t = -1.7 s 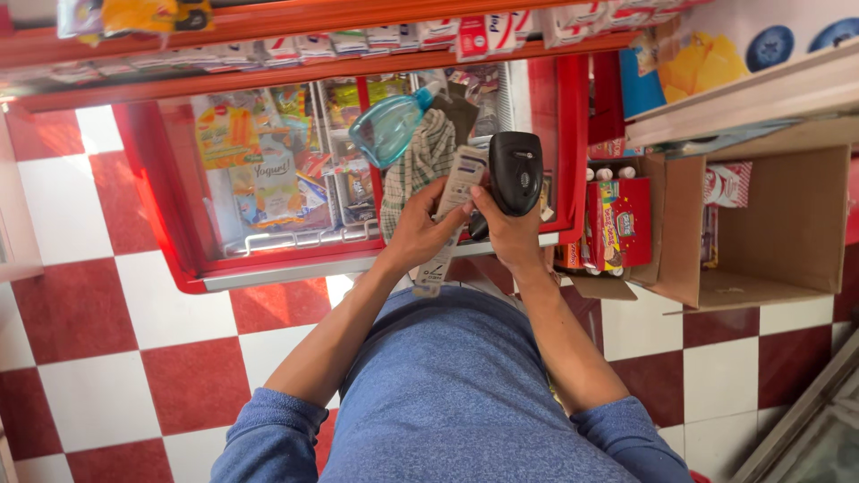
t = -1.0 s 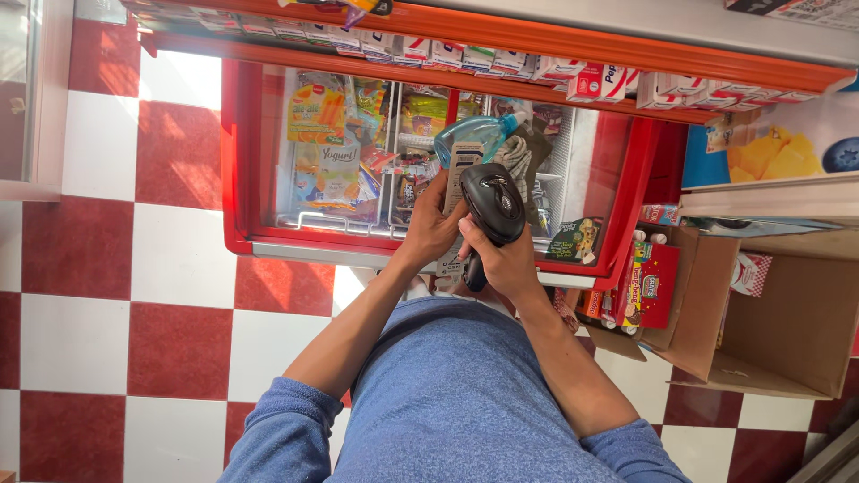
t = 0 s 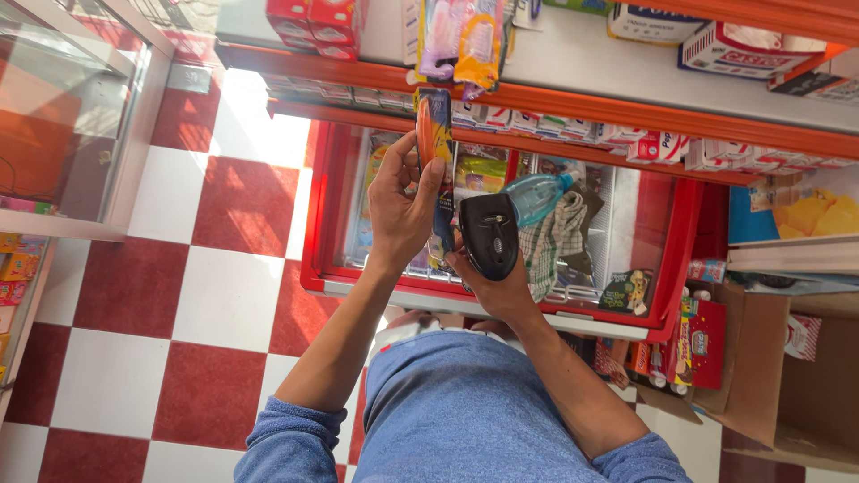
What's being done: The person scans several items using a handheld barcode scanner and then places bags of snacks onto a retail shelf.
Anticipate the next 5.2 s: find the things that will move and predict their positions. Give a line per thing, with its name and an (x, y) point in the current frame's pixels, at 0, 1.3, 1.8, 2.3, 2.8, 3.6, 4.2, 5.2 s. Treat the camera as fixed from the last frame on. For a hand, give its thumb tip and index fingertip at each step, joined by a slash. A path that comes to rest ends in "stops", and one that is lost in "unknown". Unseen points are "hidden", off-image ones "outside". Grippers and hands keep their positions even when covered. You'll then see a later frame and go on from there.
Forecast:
black handheld barcode scanner: (489, 236) (452, 135) (444, 133) (538, 209) (621, 371) (621, 424) (572, 410) (583, 411)
dark blue and orange toothbrush pack: (435, 161) (377, 25) (386, 19) (386, 19) hidden hidden hidden hidden
blue Ciptadent toothbrush pack: hidden hidden hidden hidden hidden (688, 448) (688, 448) (648, 405)
red and yellow toothbrush pack: hidden hidden hidden hidden hidden (706, 449) (706, 449) (676, 431)
left hand: (436, 162)/(425, 134) (374, 95)/(366, 79) (373, 81)/(375, 83) (478, 194)/(478, 213) (578, 380)/(596, 353) (599, 441)/(613, 412) (551, 427)/(569, 406) (570, 429)/(578, 407)
right hand: (449, 261)/(457, 246) (410, 148)/(415, 138) (403, 147)/(407, 139) (503, 209)/(509, 204) (600, 356)/(599, 350) (600, 479)/(600, 472) (558, 436)/(565, 436) (564, 438)/(596, 424)

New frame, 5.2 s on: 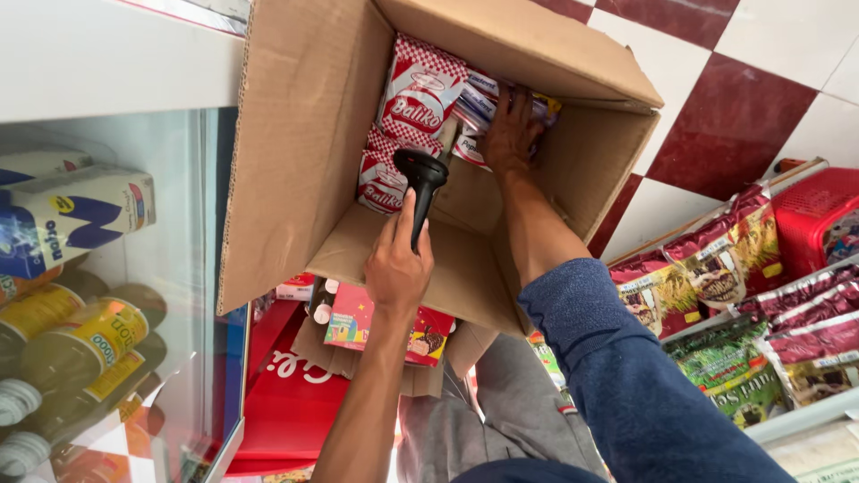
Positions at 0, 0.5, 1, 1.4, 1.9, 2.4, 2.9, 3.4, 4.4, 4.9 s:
black handheld barcode scanner: (421, 182) (418, 182) (421, 183) (416, 180) (418, 181) (401, 186) (340, 302) (87, 396) (233, 296) (130, 345)
pink and lilac toothbrush pack: hidden hidden hidden hidden hidden (483, 238) (424, 306) (185, 320) (49, 371) (82, 408)
blue Ciptadent toothbrush pack: (476, 103) (468, 108) (471, 100) (474, 90) (499, 145) (505, 254) (433, 308) (193, 297) (139, 195) (139, 195)
red and yellow toothbrush pack: (537, 106) hidden hidden hidden (490, 131) (522, 328) outside outside hidden hidden
red Ciptadent and dark toothbrush packs: hidden hidden hidden hidden hidden (493, 303) (388, 446) outside outside outside
left hand: (423, 222)/(408, 191) (421, 222)/(406, 190) (424, 221)/(408, 191) (420, 221)/(403, 189) (424, 219)/(402, 189) (407, 229)/(381, 204) (358, 356)/(316, 333) (166, 419)/(105, 428) (160, 380)/(81, 399) (121, 393)/(29, 371)
right hand: (483, 140)/(505, 84) (470, 152)/(493, 110) (459, 137)/(490, 83) (466, 121)/(490, 94) (469, 135)/(471, 140) (468, 225)/(474, 196) (407, 300)/(401, 263) (147, 353)/(139, 280) (214, 323)/(207, 297) (121, 380)/(116, 355)

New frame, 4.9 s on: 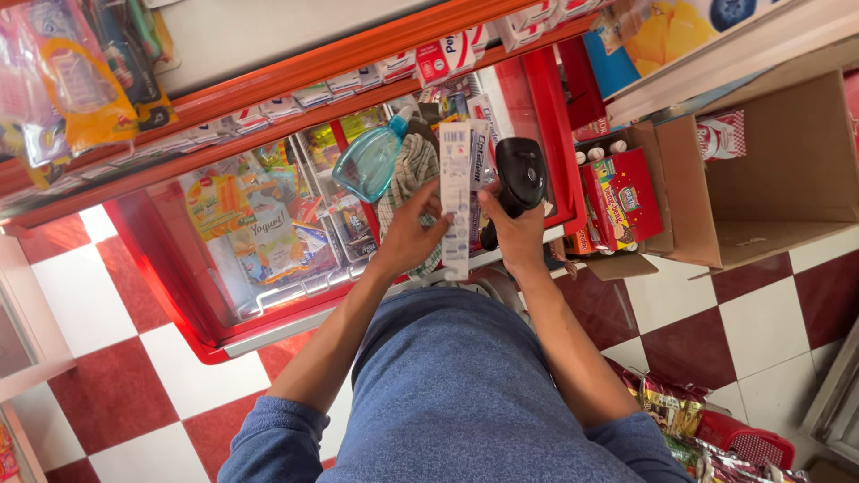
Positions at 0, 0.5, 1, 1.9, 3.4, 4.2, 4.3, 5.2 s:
black handheld barcode scanner: (519, 174) (480, 173) (440, 197) (423, 210) (468, 241) (433, 245) (432, 238) (272, 251)
pink and lilac toothbrush pack: (456, 199) (412, 200) (411, 177) (367, 238) (415, 210) (368, 278) (353, 278) (174, 206)
green checkered cloth: (409, 181) (409, 181) (409, 181) (402, 227) (450, 190) (426, 275) (416, 265) (400, 230)
left hand: (449, 215)/(445, 174) (421, 190)/(420, 169) (421, 191)/(422, 165) (338, 220)/(379, 214) (415, 231)/(420, 206) (329, 275)/(354, 267) (316, 282)/(340, 271) (201, 298)/(157, 260)
right hand: (483, 196)/(492, 184) (451, 196)/(455, 182) (417, 227)/(418, 225) (407, 232)/(417, 212) (457, 269)/(456, 248) (424, 282)/(421, 264) (419, 270)/(416, 251) (257, 294)/(246, 258)

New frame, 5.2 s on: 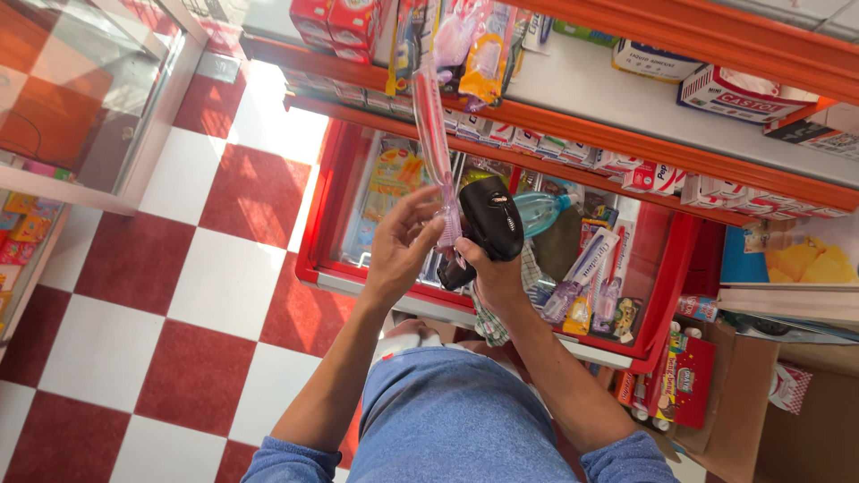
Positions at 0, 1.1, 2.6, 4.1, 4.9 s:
black handheld barcode scanner: (489, 223) (453, 136) (578, 286) (626, 301) (566, 282)
pink and lilac toothbrush pack: (438, 154) (416, 54) (409, 73) stops
blue Ciptadent toothbrush pack: (581, 272) (581, 272) (581, 272) (568, 275) (509, 234)
left hand: (440, 218)/(428, 178) (386, 111)/(390, 71) (540, 296)/(545, 287) (583, 292)/(588, 281) (536, 261)/(528, 251)
right hand: (458, 243)/(463, 216) (413, 146)/(426, 120) (551, 292)/(559, 282) (599, 311)/(601, 302) (533, 298)/(538, 286)

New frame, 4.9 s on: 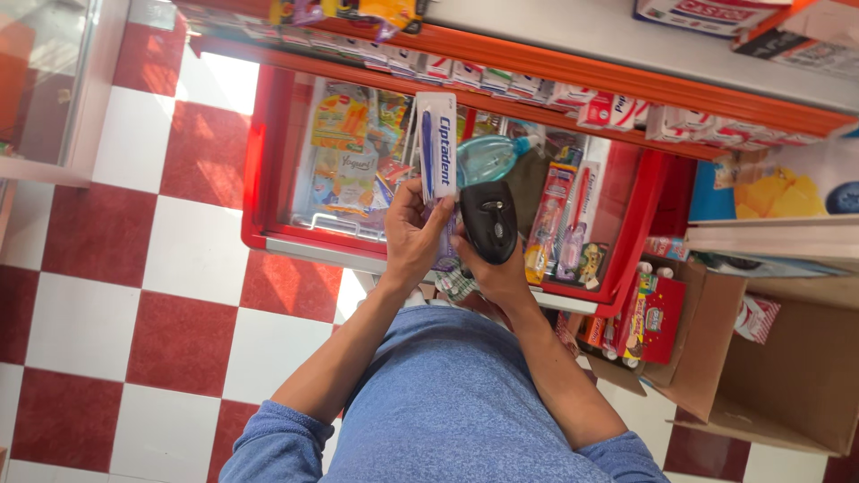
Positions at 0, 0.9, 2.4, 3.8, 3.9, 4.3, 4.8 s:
black handheld barcode scanner: (489, 221) (355, 83) (531, 217) (562, 223) (577, 214) (587, 200) (523, 201)
blue Ciptadent toothbrush pack: (438, 174) outside outside stops
red and yellow toothbrush pack: (548, 224) (548, 224) (548, 224) (498, 225) (502, 236) (509, 243) (475, 197)
left hand: (451, 200)/(444, 190) (284, 108)/(299, 113) (480, 225)/(479, 222) (517, 214)/(517, 216) (526, 224)/(523, 226) (527, 238)/(525, 233) (484, 189)/(485, 184)
right hand: (454, 241)/(460, 228) (313, 106)/(321, 83) (504, 225)/(513, 220) (526, 235)/(533, 222) (538, 224)/(545, 211) (550, 205)/(563, 192) (493, 209)/(497, 203)

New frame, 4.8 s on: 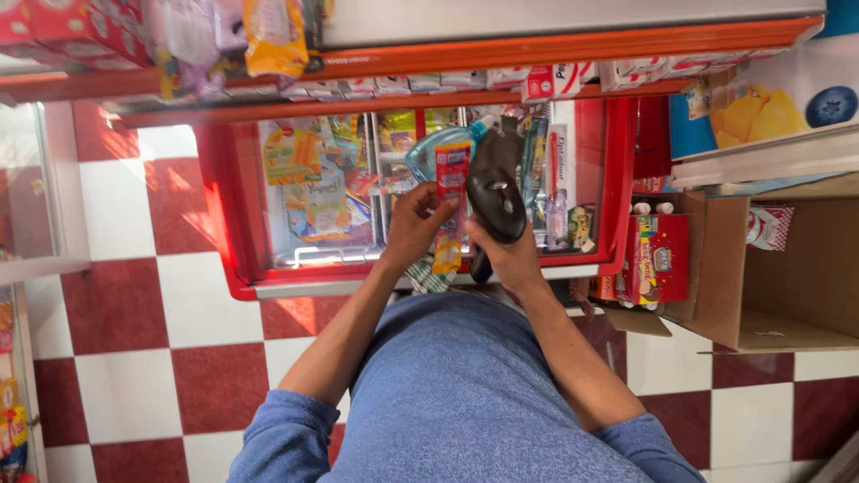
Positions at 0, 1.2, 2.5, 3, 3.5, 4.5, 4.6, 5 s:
black handheld barcode scanner: (495, 208) (476, 191) (409, 17) (520, 181) (580, 204) (486, 190) (467, 189) (412, 187)
red and yellow toothbrush pack: (451, 204) (421, 136) (343, 21) stops
red Ciptadent and dark toothbrush packs: (556, 185) (556, 185) (556, 185) (556, 185) (550, 168) (430, 195) (406, 201) (361, 197)
left hand: (454, 202)/(455, 195) (412, 169)/(406, 141) (331, 84)/(348, 88) (456, 191)/(459, 192) (535, 223)/(526, 184) (438, 215)/(434, 179) (421, 213)/(422, 178) (369, 208)/(381, 201)
right hand: (467, 225)/(470, 216) (435, 215)/(445, 187) (359, 40)/(378, 18) (489, 191)/(499, 177) (555, 211)/(572, 201) (454, 209)/(459, 195) (436, 209)/(442, 195) (389, 215)/(392, 202)

